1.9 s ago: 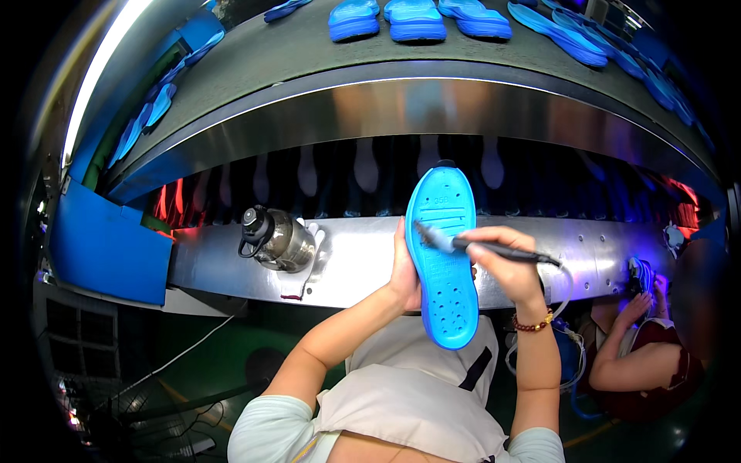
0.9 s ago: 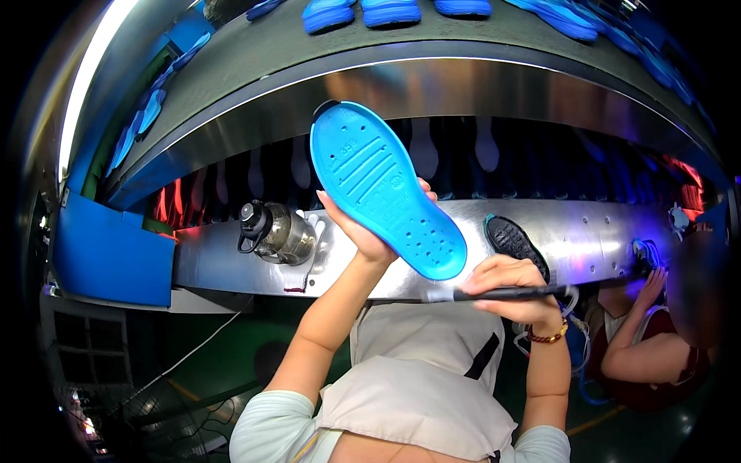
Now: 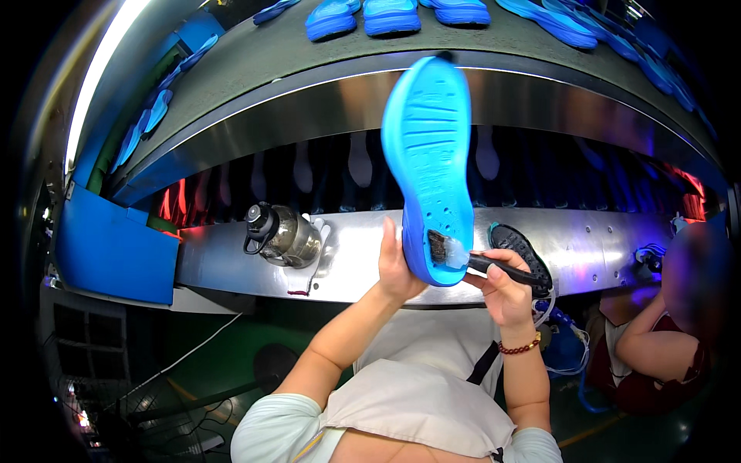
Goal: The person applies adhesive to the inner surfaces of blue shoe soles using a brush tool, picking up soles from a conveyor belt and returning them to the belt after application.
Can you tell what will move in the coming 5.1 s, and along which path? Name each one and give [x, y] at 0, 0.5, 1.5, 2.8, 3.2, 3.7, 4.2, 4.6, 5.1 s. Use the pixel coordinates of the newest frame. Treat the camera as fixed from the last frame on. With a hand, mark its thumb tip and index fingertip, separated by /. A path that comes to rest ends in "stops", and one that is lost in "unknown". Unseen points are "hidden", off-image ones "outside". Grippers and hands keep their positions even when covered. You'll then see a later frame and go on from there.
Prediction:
blue shoe sole: [432, 171] [477, 245] [410, 228] [395, 221] [395, 218] [400, 219] [425, 187] [434, 175] [464, 165]
black-handled glue brush: [484, 264] [487, 317] [515, 308] [487, 297] [478, 294] [486, 277] [482, 272] [465, 296] [494, 282]
left hand: [365, 204]/[430, 185] [434, 233]/[459, 240] [360, 196]/[410, 201] [335, 199]/[405, 183] [335, 197]/[401, 180] [340, 197]/[411, 183] [389, 236]/[433, 208] [386, 214]/[426, 196] [403, 197]/[438, 179]
right hand: [492, 271]/[487, 256] [475, 322]/[467, 310] [487, 311]/[483, 290] [465, 312]/[457, 295] [463, 302]/[457, 289] [476, 284]/[473, 271] [485, 278]/[479, 261] [455, 296]/[457, 279] [476, 288]/[480, 270]

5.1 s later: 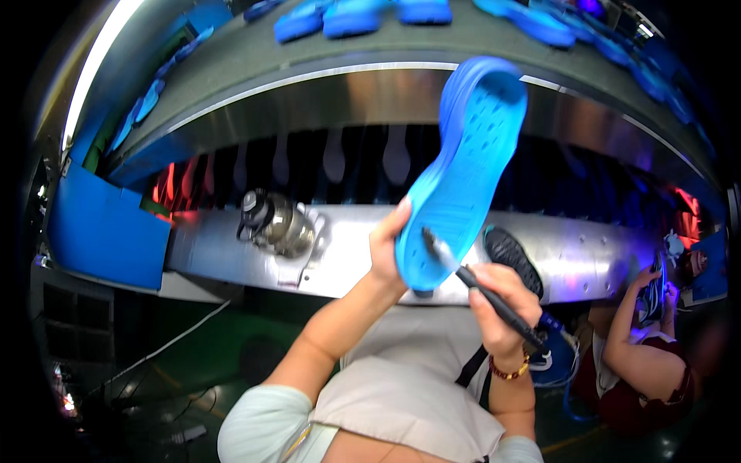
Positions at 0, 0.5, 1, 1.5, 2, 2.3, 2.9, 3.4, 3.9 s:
blue shoe sole: [463, 176] [458, 171] [484, 224] [462, 257] [451, 239] [453, 244] [165, 92] [148, 101] [148, 101]
black-handled glue brush: [484, 292] [496, 289] [486, 296] [510, 294] [514, 283] [528, 233] [517, 259] [513, 271] [522, 273]
blue shoe sole: [301, 21] [301, 21] [301, 21] [301, 21] [301, 21] [301, 21] [301, 21] [285, 12] outside
blue shoe sole: [354, 15] [354, 15] [354, 15] [354, 15] [354, 15] [354, 15] [354, 15] [329, 10] [449, 5]
blue shoe sole: [424, 9] [424, 9] [424, 9] [424, 9] [424, 9] [424, 9] [424, 9] [424, 9] [509, 2]
left hand: [400, 202]/[436, 186] [404, 181]/[442, 170] [440, 196]/[470, 210] [441, 229]/[458, 244] [422, 221]/[446, 230] [423, 231]/[451, 234] [141, 160]/[163, 116] [310, 37]/[294, 23] [422, 12]/[411, 11]
right hand: [466, 296]/[471, 280] [478, 292]/[477, 274] [468, 314]/[463, 301] [496, 305]/[487, 294] [500, 294]/[492, 277] [521, 227]/[515, 221] [534, 261]/[522, 251] [524, 270]/[515, 264] [533, 273]/[524, 266]

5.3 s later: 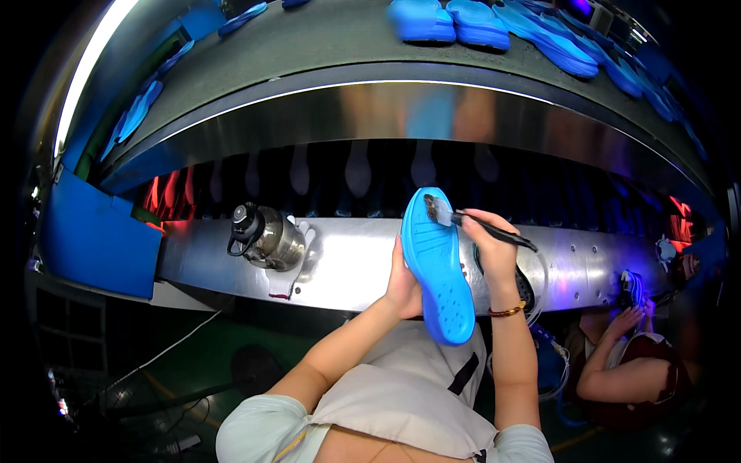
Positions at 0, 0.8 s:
black-handled glue brush: [478, 223] [481, 252]
left hand: [401, 235]/[458, 240] [387, 230]/[452, 242]
right hand: [467, 223]/[464, 215] [463, 263]/[458, 247]

